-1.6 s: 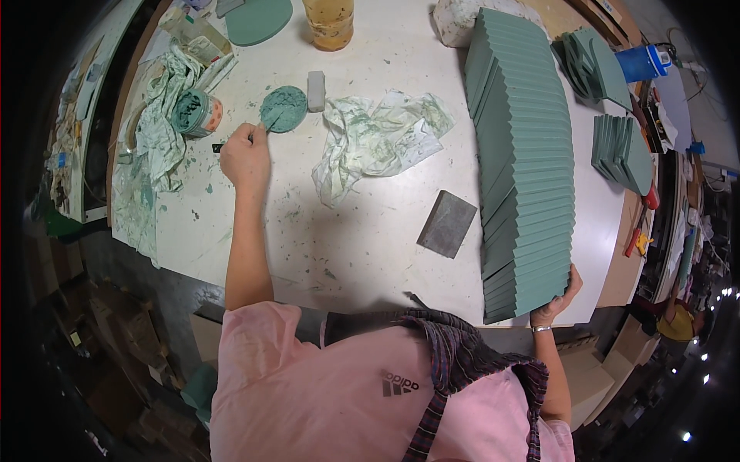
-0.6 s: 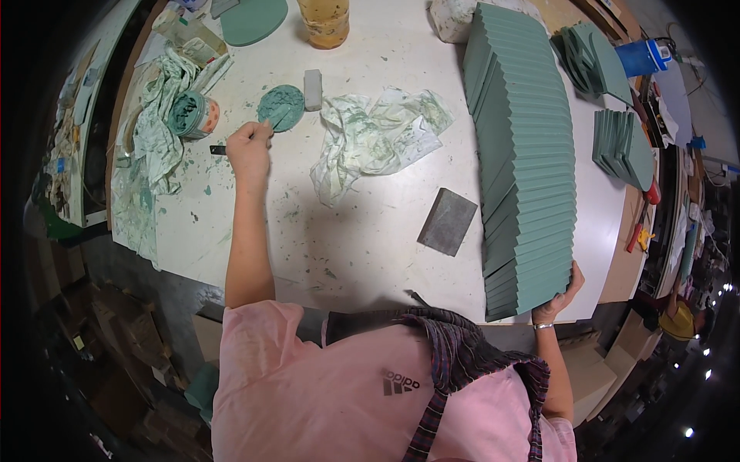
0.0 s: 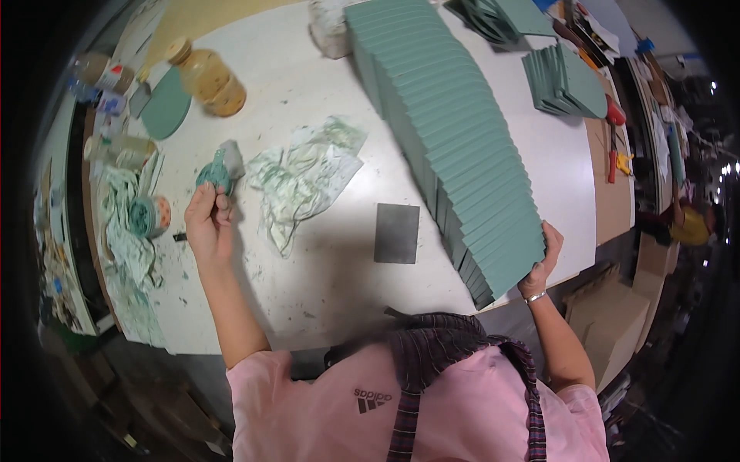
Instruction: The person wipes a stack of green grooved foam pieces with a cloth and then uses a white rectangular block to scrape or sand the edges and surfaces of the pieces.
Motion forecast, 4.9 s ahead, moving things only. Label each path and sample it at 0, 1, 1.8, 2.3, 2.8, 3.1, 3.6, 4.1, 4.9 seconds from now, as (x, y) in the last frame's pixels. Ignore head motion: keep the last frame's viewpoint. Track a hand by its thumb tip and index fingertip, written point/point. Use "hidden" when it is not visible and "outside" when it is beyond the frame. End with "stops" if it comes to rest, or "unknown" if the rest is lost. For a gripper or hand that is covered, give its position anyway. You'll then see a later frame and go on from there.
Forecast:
putty knife with green paste: (217, 176) (376, 79) (388, 79) (386, 69) (380, 67) (380, 66) (383, 65) (361, 68) (361, 65)
left hand: (210, 183)/(219, 187) (353, 80)/(384, 63) (360, 78)/(397, 68) (358, 70)/(394, 59) (356, 67)/(386, 55) (356, 66)/(386, 54) (358, 67)/(387, 54) (347, 64)/(344, 67) (351, 63)/(346, 65)

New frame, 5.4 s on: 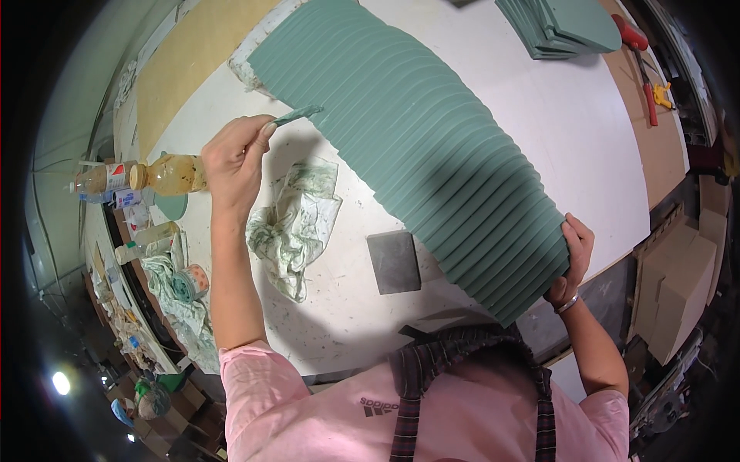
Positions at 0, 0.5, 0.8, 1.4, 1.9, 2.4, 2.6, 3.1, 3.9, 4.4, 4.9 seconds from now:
putty knife with green paste: (286, 118) (280, 120) (283, 123) (294, 126) (247, 96) (253, 97) (254, 97) (251, 95) (246, 75) stops
left hand: (269, 124)/(270, 121) (265, 127)/(266, 128) (268, 131)/(268, 133) (276, 134)/(276, 132) (233, 108)/(239, 116) (239, 103)/(243, 109) (241, 104)/(243, 109) (238, 102)/(237, 107) (232, 82)/(236, 89) stops

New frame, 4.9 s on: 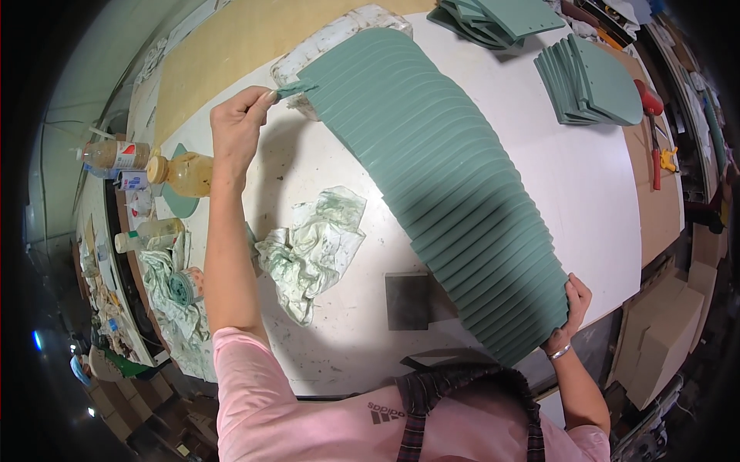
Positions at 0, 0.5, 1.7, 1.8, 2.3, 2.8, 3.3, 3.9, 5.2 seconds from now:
putty knife with green paste: (287, 90) (290, 87) (289, 96) (290, 103) (289, 101) (312, 61) (347, 40) (338, 22) (233, 283)
stained white cloth: (311, 252) (311, 252) (311, 252) (311, 252) (311, 252) (311, 252) (311, 252) (311, 252) (310, 212)
left hand: (271, 92)/(272, 101) (274, 89)/(273, 95) (273, 101)/(273, 109) (272, 106)/(273, 115) (274, 104)/(274, 113) (297, 60)/(297, 72) (338, 35)/(335, 38) (325, 28)/(326, 37) (293, 231)/(295, 210)

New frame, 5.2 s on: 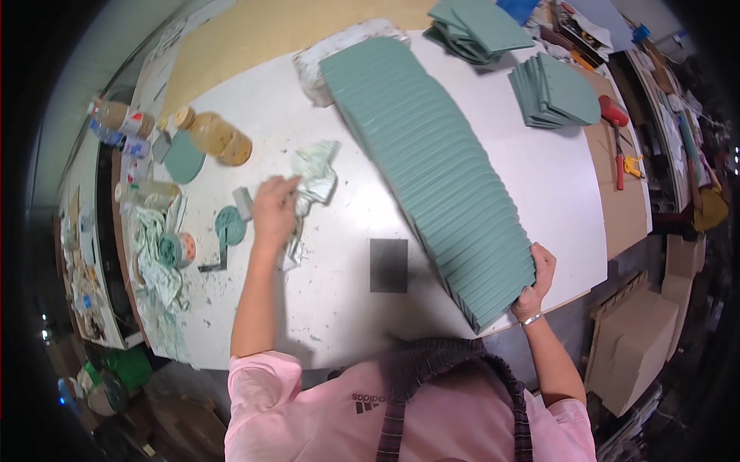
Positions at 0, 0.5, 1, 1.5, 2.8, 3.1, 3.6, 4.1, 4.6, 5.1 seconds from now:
stained white cloth: (308, 185) (394, 44) (382, 42) (418, 113) (336, 249) (311, 264) stops
thin dark metal blade: (209, 268) (209, 268) (209, 268) (209, 268) (209, 268) (213, 267) (219, 266) (209, 288) (296, 125) (384, 50)
left hand: (293, 195)/(298, 176) (392, 48)/(391, 42) (382, 44)/(377, 37) (447, 126)/(452, 118) (328, 242)/(317, 233) (225, 258)/(223, 255) (210, 260)/(208, 256) (215, 293)/(211, 295) (284, 139)/(281, 140) (363, 61)/(370, 50)
right hand: (528, 286)/(536, 247) (524, 286)/(532, 251) (525, 287)/(534, 252) (525, 290)/(533, 254) (533, 284)/(539, 245) (535, 282)/(541, 241) (538, 276)/(548, 245) (541, 187)/(545, 169) (453, 95)/(454, 82) (412, 79)/(419, 62)

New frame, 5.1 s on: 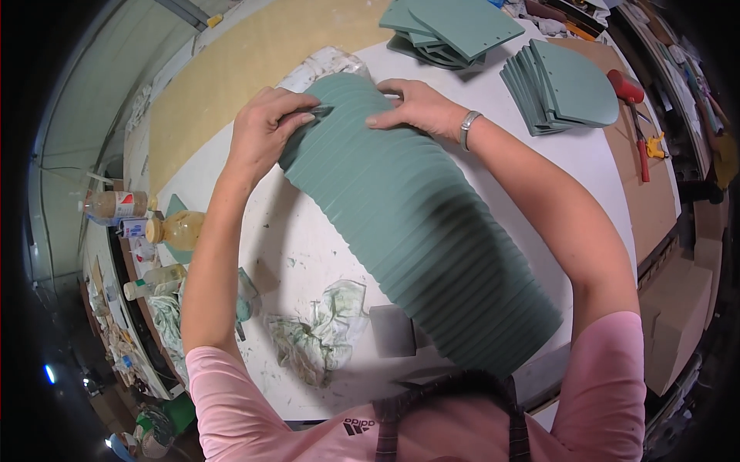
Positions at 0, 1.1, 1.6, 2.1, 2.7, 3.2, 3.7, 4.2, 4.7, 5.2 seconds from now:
thin dark metal blade: (317, 110) (318, 69) (341, 59) (337, 70) (336, 83) (327, 88) (339, 98) (294, 131) (329, 91) (305, 112)
left hand: (308, 118)/(312, 102) (313, 71)/(316, 64) (343, 78)/(328, 71) (340, 87)/(328, 84) (333, 88)/(329, 82) (335, 92)/(328, 89) (346, 102)/(344, 92) (295, 126)/(288, 129) (334, 96)/(319, 98) (305, 115)/(300, 110)
right hand: (370, 125)/(381, 90) (365, 122)/(369, 102) (368, 123)/(368, 102) (369, 123)/(375, 97) (404, 97)/(410, 88) (487, 162)/(476, 146) (579, 266)/(571, 253) (563, 305)/(551, 296) (566, 304)/(546, 295) (563, 301)/(545, 291)

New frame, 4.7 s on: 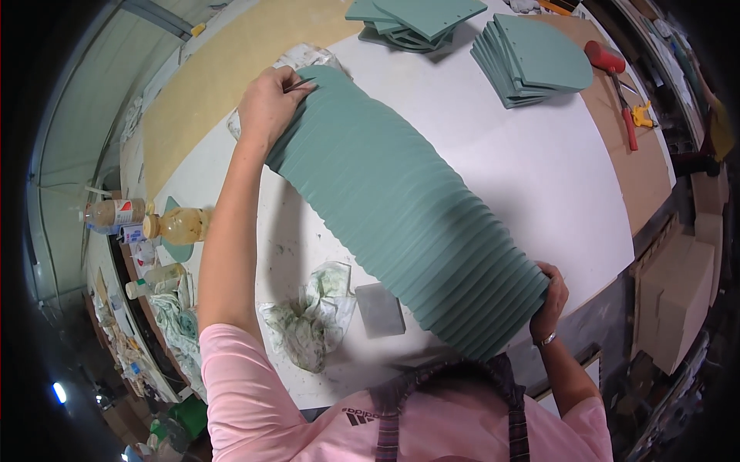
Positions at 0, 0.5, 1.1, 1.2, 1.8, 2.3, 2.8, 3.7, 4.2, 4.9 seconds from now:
stained white cloth: (309, 319) (309, 319) (309, 319) (309, 319) (318, 307) (326, 350) (337, 342) stops
long stack of green foam pieces: (395, 209) (395, 209) (395, 209) (395, 209) (426, 219) (421, 240) (410, 240) (419, 242) (420, 257) (458, 254)
thin dark metal blade: (301, 83) (281, 104) (258, 343) (262, 344) (262, 345) (262, 345) (262, 345) (262, 345) hidden hidden
white rectangular sanding block: (240, 275) (240, 275) (240, 275) (240, 275) (240, 275) (240, 275) (240, 275) (240, 275) (229, 277) (440, 199)
left hand: (307, 88)/(294, 91) (282, 107)/(277, 103) (265, 334)/(262, 334) (268, 341)/(263, 339) (326, 318)/(313, 305) (374, 330)/(348, 306) (378, 281)/(378, 262) (295, 282)/(294, 265) (230, 291)/(223, 292) (440, 219)/(441, 186)
right hand: (557, 275)/(536, 268) (554, 273)/(535, 263) (557, 267)/(540, 260) (555, 265)/(540, 258) (556, 257)/(540, 251) (535, 261)/(523, 226) (474, 262)/(471, 191) (509, 238)/(480, 181) (507, 310)/(484, 225) (496, 304)/(486, 221)

